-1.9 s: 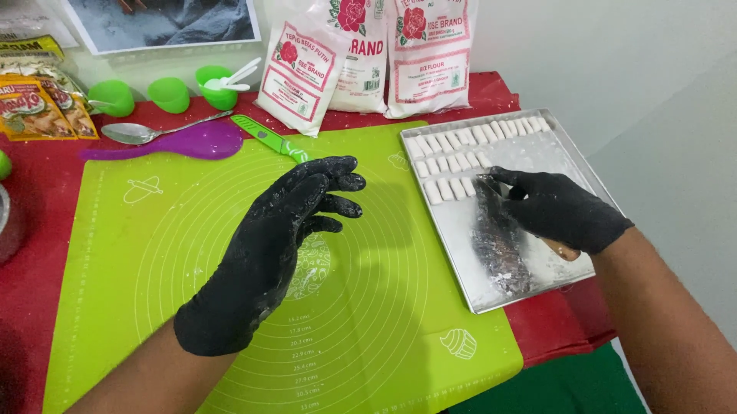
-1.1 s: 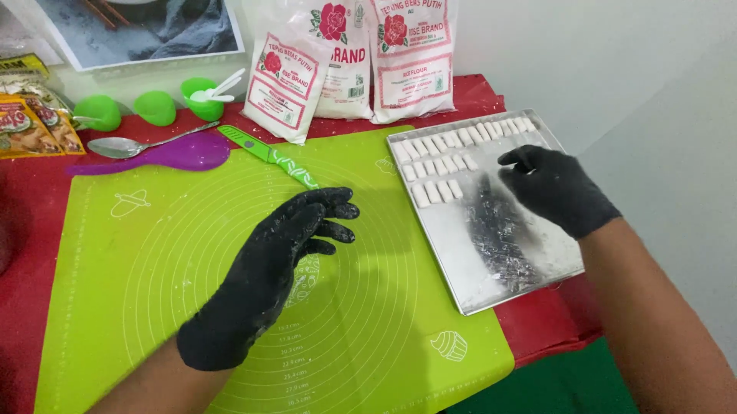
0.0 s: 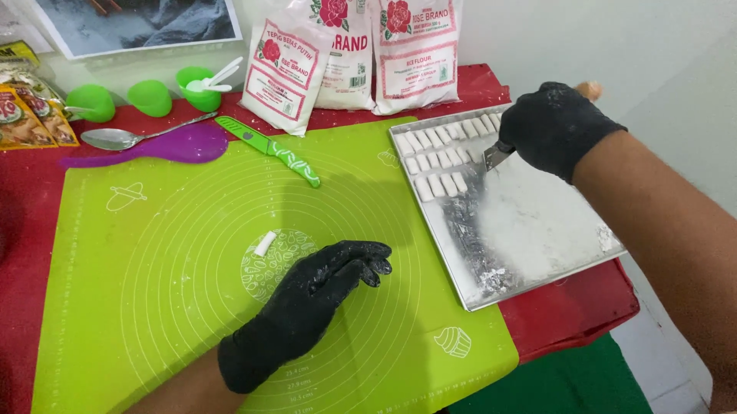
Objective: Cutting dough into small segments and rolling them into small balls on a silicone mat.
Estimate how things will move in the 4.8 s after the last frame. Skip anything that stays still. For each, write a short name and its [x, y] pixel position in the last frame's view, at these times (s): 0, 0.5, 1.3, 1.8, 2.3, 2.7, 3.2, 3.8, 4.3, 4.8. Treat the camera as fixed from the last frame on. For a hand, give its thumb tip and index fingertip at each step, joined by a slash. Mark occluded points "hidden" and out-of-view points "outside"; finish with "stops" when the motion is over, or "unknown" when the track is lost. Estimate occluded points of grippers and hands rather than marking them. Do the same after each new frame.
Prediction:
metal scraper with wooden handle: [507, 145] [502, 148] [507, 157] [527, 136] [526, 134] [515, 143] [571, 129] [507, 150] [495, 149] [499, 149]
right hand: [542, 144]/[516, 150] [533, 149]/[524, 145] [528, 149]/[507, 148] [528, 156]/[514, 156] [534, 161]/[518, 156] [516, 136]/[525, 138] [561, 137]/[550, 115] [491, 164]/[488, 170] [487, 162]/[491, 167] [493, 162]/[487, 156]

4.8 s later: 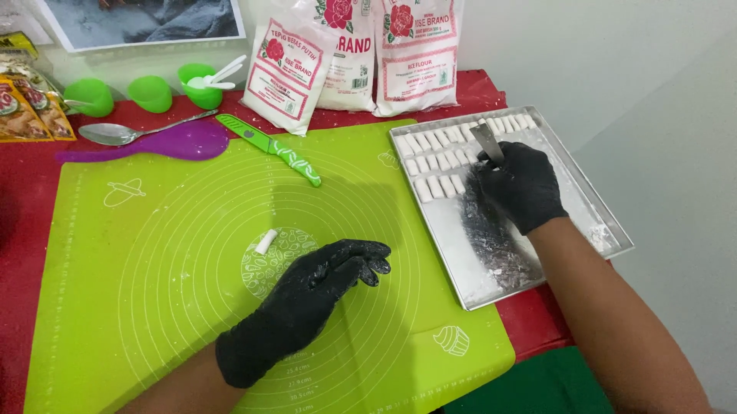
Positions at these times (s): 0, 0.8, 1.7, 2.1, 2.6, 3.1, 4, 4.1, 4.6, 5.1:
metal scraper with wooden handle: [495, 154] [499, 153] [491, 159] [488, 160] [493, 157] [495, 152] [501, 154] [428, 189] [350, 244] [357, 254]
left hand: [362, 262]/[385, 252] [361, 260]/[384, 250] [361, 259]/[384, 251] [360, 259]/[384, 252] [361, 259]/[384, 251] [361, 258]/[385, 252] [221, 139]/[242, 101] [229, 143]/[247, 106] [188, 183]/[195, 157] [210, 195]/[221, 171]
right hand: [489, 166]/[483, 161] [489, 164]/[483, 150] [483, 161]/[475, 149] [482, 166]/[479, 156] [483, 164]/[482, 145] [492, 170]/[485, 146] [496, 183]/[483, 140] [451, 210]/[424, 168] [363, 250]/[355, 206] [486, 170]/[478, 145]

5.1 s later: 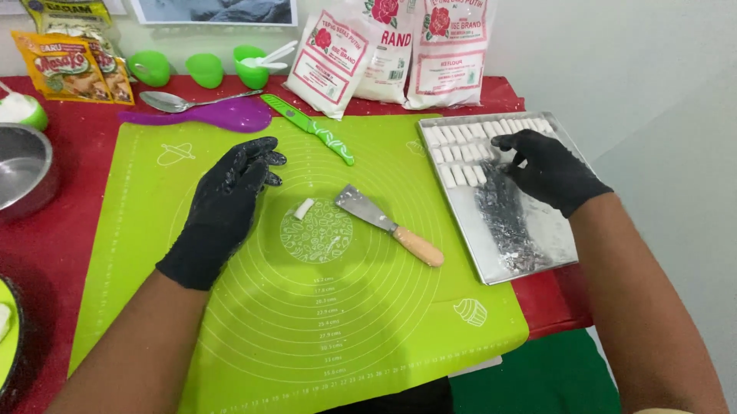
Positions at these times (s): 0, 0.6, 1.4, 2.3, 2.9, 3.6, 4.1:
small white dough piece: [494, 151] [494, 152] [497, 168] [264, 171] [256, 201] [273, 198] [276, 196]
left hand: [263, 161]/[273, 142] [276, 167]/[285, 148] [274, 166]/[284, 151] [240, 173]/[256, 153] [264, 185]/[258, 163] [279, 185]/[280, 169] [267, 185]/[272, 165]
right hand: [509, 166]/[502, 143] [501, 162]/[493, 140] [508, 174]/[501, 165] [273, 181]/[255, 158] [237, 203]/[222, 180] [253, 196]/[256, 170] [254, 205]/[254, 186]

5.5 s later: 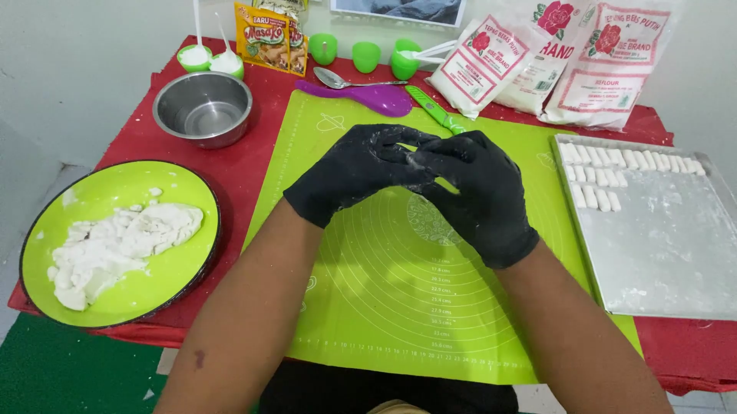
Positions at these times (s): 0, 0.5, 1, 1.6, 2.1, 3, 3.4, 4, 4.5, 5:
metal scraper with wooden handle: hidden [515, 235] [515, 235] [515, 235] [514, 215] [512, 196] [509, 158] [507, 150] [466, 174] [460, 170]
small white dough piece: hidden hidden [374, 179] [403, 175] [360, 197] hidden hidden hidden hidden hidden
left hand: [427, 173]/[431, 132] [385, 107]/[438, 97] [310, 92]/[340, 59] [361, 69]/[373, 84] [297, 68]/[313, 105] [409, 180]/[422, 161] [406, 188]/[418, 177] [401, 184]/[420, 172] [404, 189]/[424, 168] [404, 191]/[424, 170]
right hand: [415, 173]/[416, 160] [407, 189]/[398, 128] [376, 191]/[379, 183] [400, 174]/[395, 172] [395, 181]/[392, 163] [521, 211]/[514, 198] [520, 176]/[513, 154] [502, 135]/[523, 133] [472, 150]/[479, 141] [455, 159]/[470, 147]

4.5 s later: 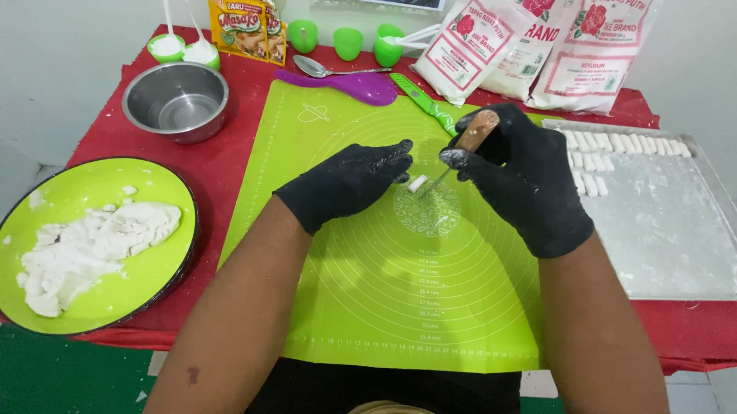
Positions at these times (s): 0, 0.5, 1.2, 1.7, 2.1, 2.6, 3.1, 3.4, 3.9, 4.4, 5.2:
metal scraper with wooden handle: [453, 164] [447, 160] [447, 159] [474, 147] [487, 135] stops
left hand: [393, 180]/[412, 158] [393, 182]/[413, 161] [393, 183]/[414, 163] [394, 176]/[411, 160] [400, 181]/[410, 142] [409, 189]/[416, 142] stops
right hand: [459, 139]/[467, 129] [442, 149]/[457, 135] [447, 145]/[462, 130] [481, 126]/[488, 130] [520, 100]/[505, 99] [519, 102]/[509, 104] [512, 104]/[506, 101] [511, 104]/[505, 102] [507, 105]/[507, 100] [504, 104]/[503, 102] [512, 100]/[511, 98]

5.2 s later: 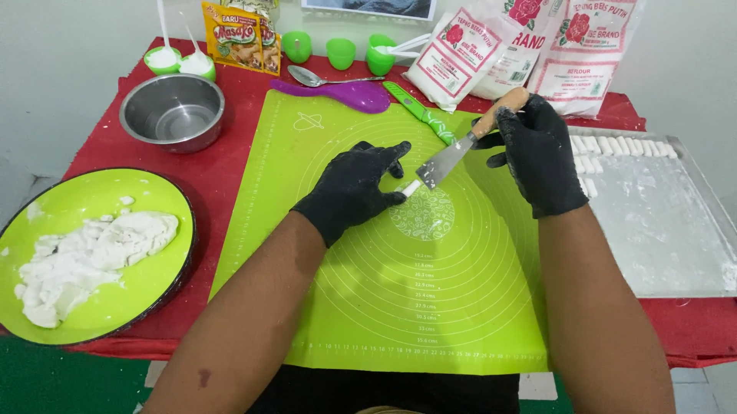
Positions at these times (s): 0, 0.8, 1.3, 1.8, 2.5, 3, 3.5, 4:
right hand: [500, 106]/[498, 104] [496, 110]/[495, 110] [498, 109]/[499, 108] [505, 105]/[499, 107] [497, 109]/[497, 109] [487, 119]/[487, 118] stops

